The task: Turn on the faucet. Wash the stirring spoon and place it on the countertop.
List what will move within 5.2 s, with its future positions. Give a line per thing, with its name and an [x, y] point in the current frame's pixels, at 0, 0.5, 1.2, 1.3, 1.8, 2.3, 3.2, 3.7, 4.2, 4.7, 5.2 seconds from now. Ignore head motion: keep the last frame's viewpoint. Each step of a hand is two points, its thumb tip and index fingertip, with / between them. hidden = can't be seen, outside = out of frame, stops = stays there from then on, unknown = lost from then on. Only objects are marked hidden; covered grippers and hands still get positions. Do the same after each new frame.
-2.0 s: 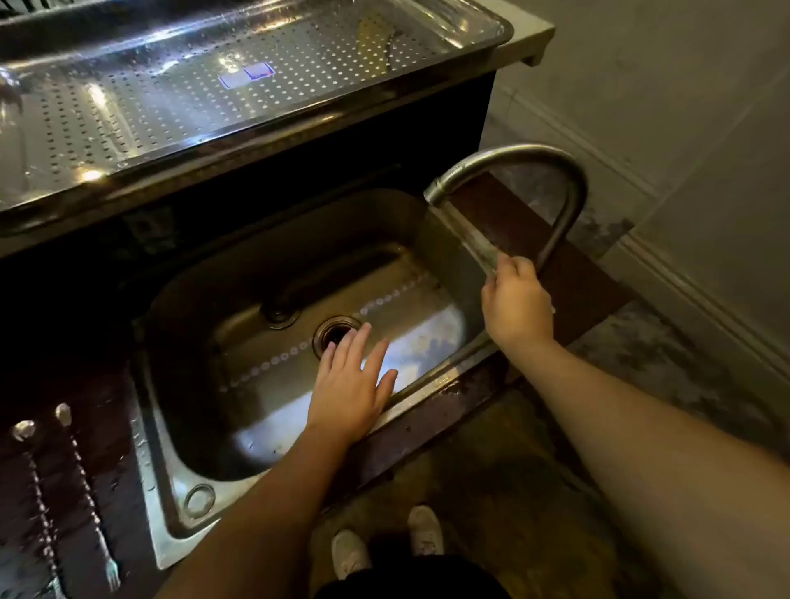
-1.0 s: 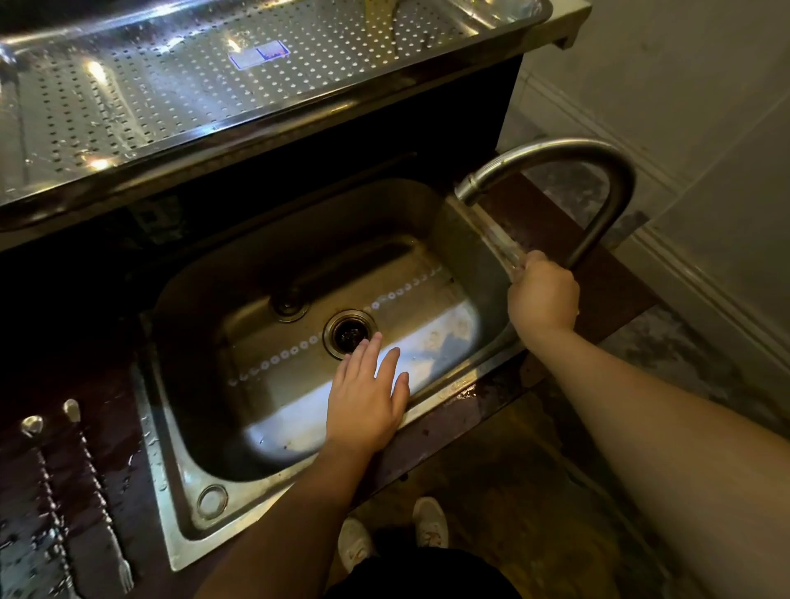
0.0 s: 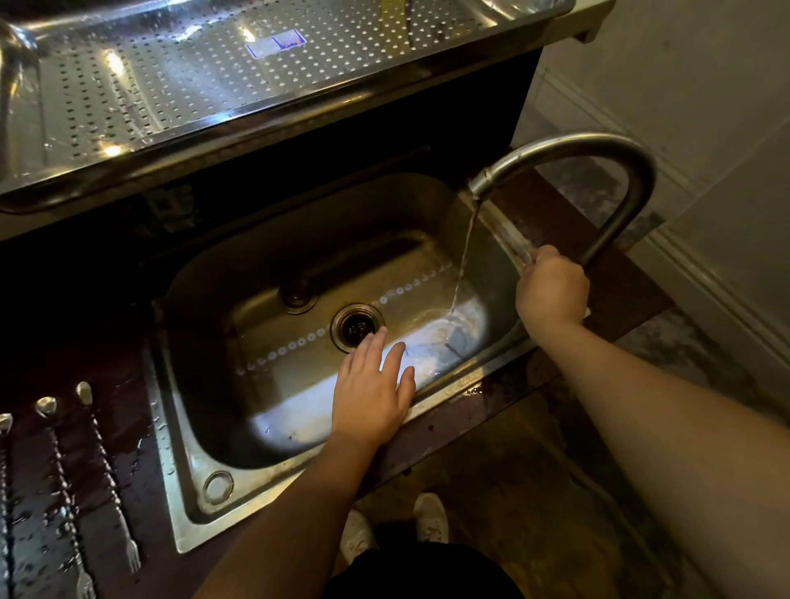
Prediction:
left hand: [405, 371]/[396, 348] [405, 372]/[395, 348] [405, 370]/[396, 345] [405, 370]/[396, 345] [406, 371]/[397, 347] [355, 356]/[339, 329] [105, 478]/[86, 492] [117, 483]/[103, 482] [105, 483]/[116, 483] [106, 485]/[116, 486] [112, 479]/[111, 489]
right hand: [536, 265]/[541, 262] [536, 263]/[540, 265] [537, 264]/[542, 265] [536, 264]/[541, 265] [522, 271]/[530, 258] [388, 343]/[390, 312] [157, 415]/[178, 415] [66, 443]/[89, 456] [95, 435]/[101, 436] [92, 442]/[101, 442] [96, 443]/[93, 453]

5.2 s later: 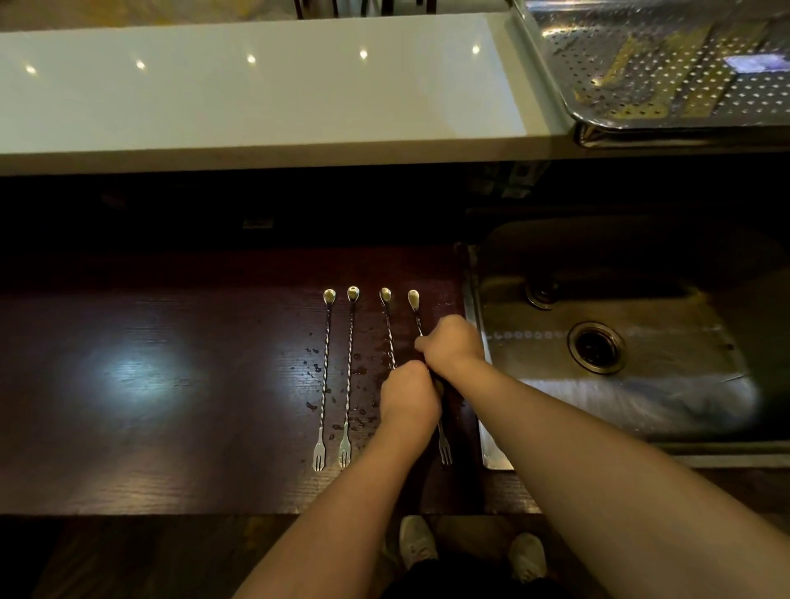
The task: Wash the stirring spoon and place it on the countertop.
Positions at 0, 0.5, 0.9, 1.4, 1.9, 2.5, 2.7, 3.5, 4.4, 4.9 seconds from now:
twisted metal stirring spoon with fork end: [431, 373] [499, 345] [594, 354] [699, 343] [699, 349] [696, 363] [688, 362] [739, 361] outside outside
left hand: [434, 377]/[424, 384] [502, 354]/[491, 361] [592, 364]/[584, 363] [734, 347]/[716, 374] [696, 344]/[703, 351] [686, 359]/[701, 365] [682, 360]/[690, 364] [733, 362]/[739, 362] outside outside
right hand: [421, 341]/[433, 349] [495, 311]/[500, 327] [592, 324]/[604, 332] [681, 332]/[698, 343] [719, 344]/[723, 351] [718, 360]/[727, 368] [749, 366]/[758, 371] [747, 351]/[756, 367] outside outside

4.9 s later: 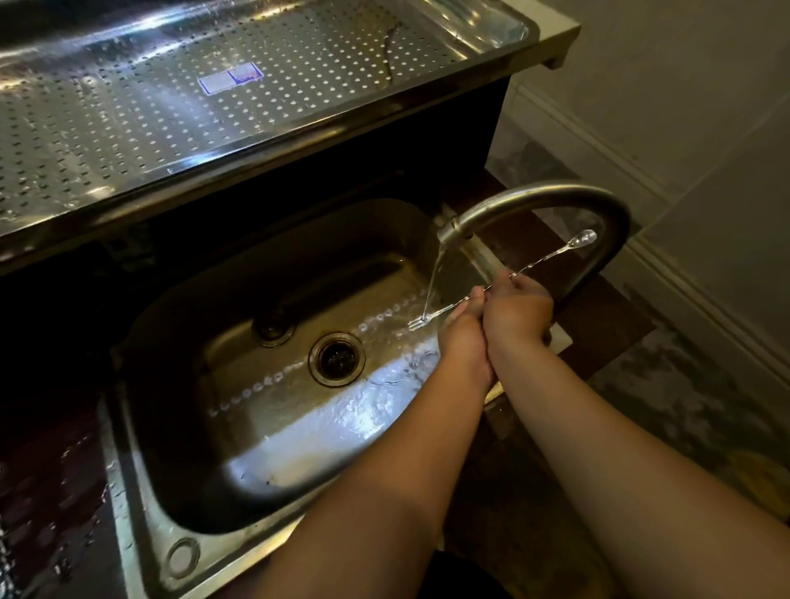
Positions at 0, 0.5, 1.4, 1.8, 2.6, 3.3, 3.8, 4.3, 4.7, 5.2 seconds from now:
twisted metal stirring spoon with fork end: [500, 282] [384, 346] [214, 423] [74, 527] [47, 550] stops
twisted metal stirring spoon with fork end: [7, 587] [7, 587] [7, 587] [7, 587] [7, 587] [7, 587] [8, 586] outside [62, 500] [251, 411]
left hand: [487, 295]/[496, 294] [394, 364]/[397, 371] [209, 440]/[221, 443] [62, 558]/[88, 551] [18, 594]/[51, 579] outside outside outside [27, 555]/[52, 541] [211, 455]/[223, 440]
right hand: [502, 274]/[485, 284] [390, 333]/[384, 336] [196, 398]/[201, 408] [56, 496]/[66, 509] [37, 529]/[64, 525] outside outside/[28, 543] outside [70, 479]/[54, 510] [262, 381]/[257, 399]

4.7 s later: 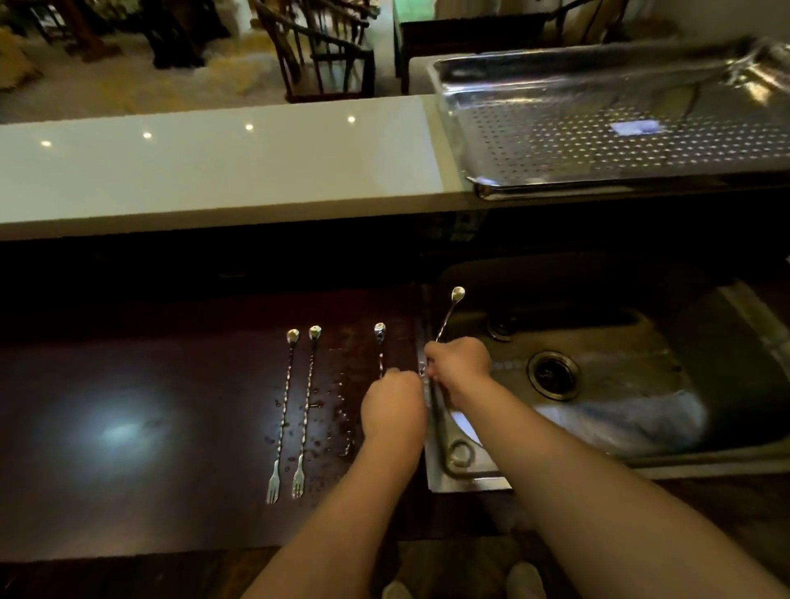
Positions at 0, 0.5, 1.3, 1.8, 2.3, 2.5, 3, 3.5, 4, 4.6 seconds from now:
twisted metal stirring spoon with fork end: [427, 364] [560, 369] [651, 383] [630, 389] [622, 386] [628, 385] [638, 380] [689, 379] outside outside
left hand: [401, 387]/[404, 389] [530, 385]/[528, 381] [643, 378]/[656, 386] [619, 384]/[629, 393] [610, 381]/[620, 388] [618, 384]/[625, 389] [634, 383]/[635, 384] [680, 383]/[689, 388] outside outside
right hand: [429, 354]/[427, 367] [566, 352]/[573, 362] [659, 380]/[663, 384] [643, 386]/[645, 389] [680, 379]/[684, 386] [702, 377]/[703, 380] [680, 372]/[679, 379] [695, 376]/[697, 384] outside outside

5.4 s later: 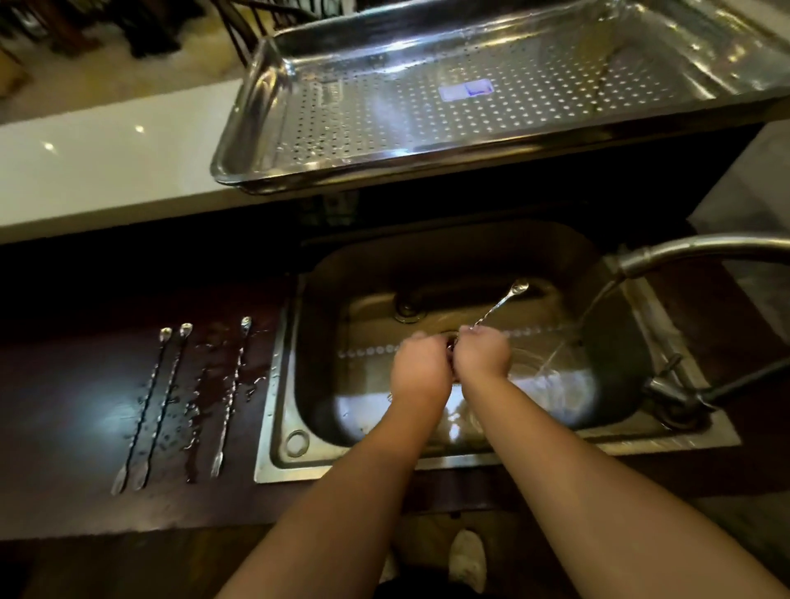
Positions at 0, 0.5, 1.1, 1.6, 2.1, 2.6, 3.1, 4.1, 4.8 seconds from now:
twisted metal stirring spoon with fork end: [457, 338] [374, 337] [231, 380] [194, 400] [199, 400] stops
twisted metal stirring spoon with fork end: [163, 405] [163, 405] [163, 405] [163, 405] [163, 405] [163, 405] [161, 406] [157, 391] [317, 365]
left hand: [439, 353]/[446, 352] [366, 344]/[367, 355] [213, 394]/[225, 402] [171, 415]/[187, 416] [172, 415]/[186, 416] [153, 413]/[159, 417] [130, 436]/[146, 429] [137, 418]/[149, 421] [289, 383]/[299, 387]
right hand: [463, 328]/[453, 337] [373, 314]/[370, 324] [230, 354]/[234, 365] [191, 381]/[195, 392] [195, 381]/[209, 385] [167, 374]/[178, 382] [149, 390]/[174, 387] [156, 380]/[154, 387] [314, 343]/[317, 353]

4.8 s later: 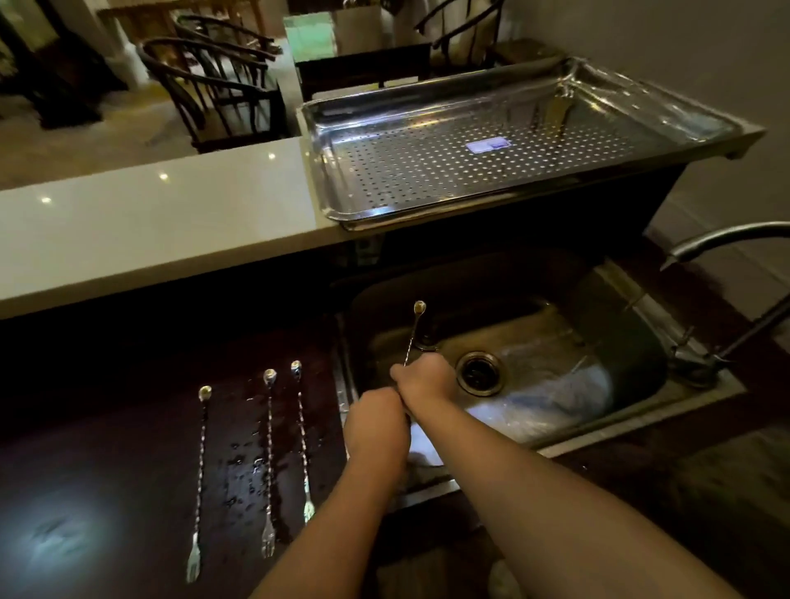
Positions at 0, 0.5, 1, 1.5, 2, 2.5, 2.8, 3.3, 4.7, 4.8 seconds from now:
twisted metal stirring spoon with fork end: [402, 389] [468, 374] [494, 352] [513, 363] [516, 372] [521, 374] [531, 374] [575, 358] [644, 330] [619, 338]
left hand: [385, 409]/[390, 413] [454, 399]/[449, 397] [505, 355]/[517, 369] [514, 356]/[521, 360] [523, 369]/[526, 367] [531, 374]/[529, 370] [542, 376]/[540, 372] [579, 360]/[588, 361] [627, 331]/[639, 348] [599, 341]/[608, 365]
right hand: [397, 368]/[401, 377] [486, 342]/[488, 350] [520, 335]/[521, 338] [543, 351]/[544, 357] [548, 363]/[547, 369] [588, 358]/[586, 359] [567, 358]/[568, 366] [586, 350]/[583, 359] [636, 330]/[626, 327] [608, 343]/[606, 337]

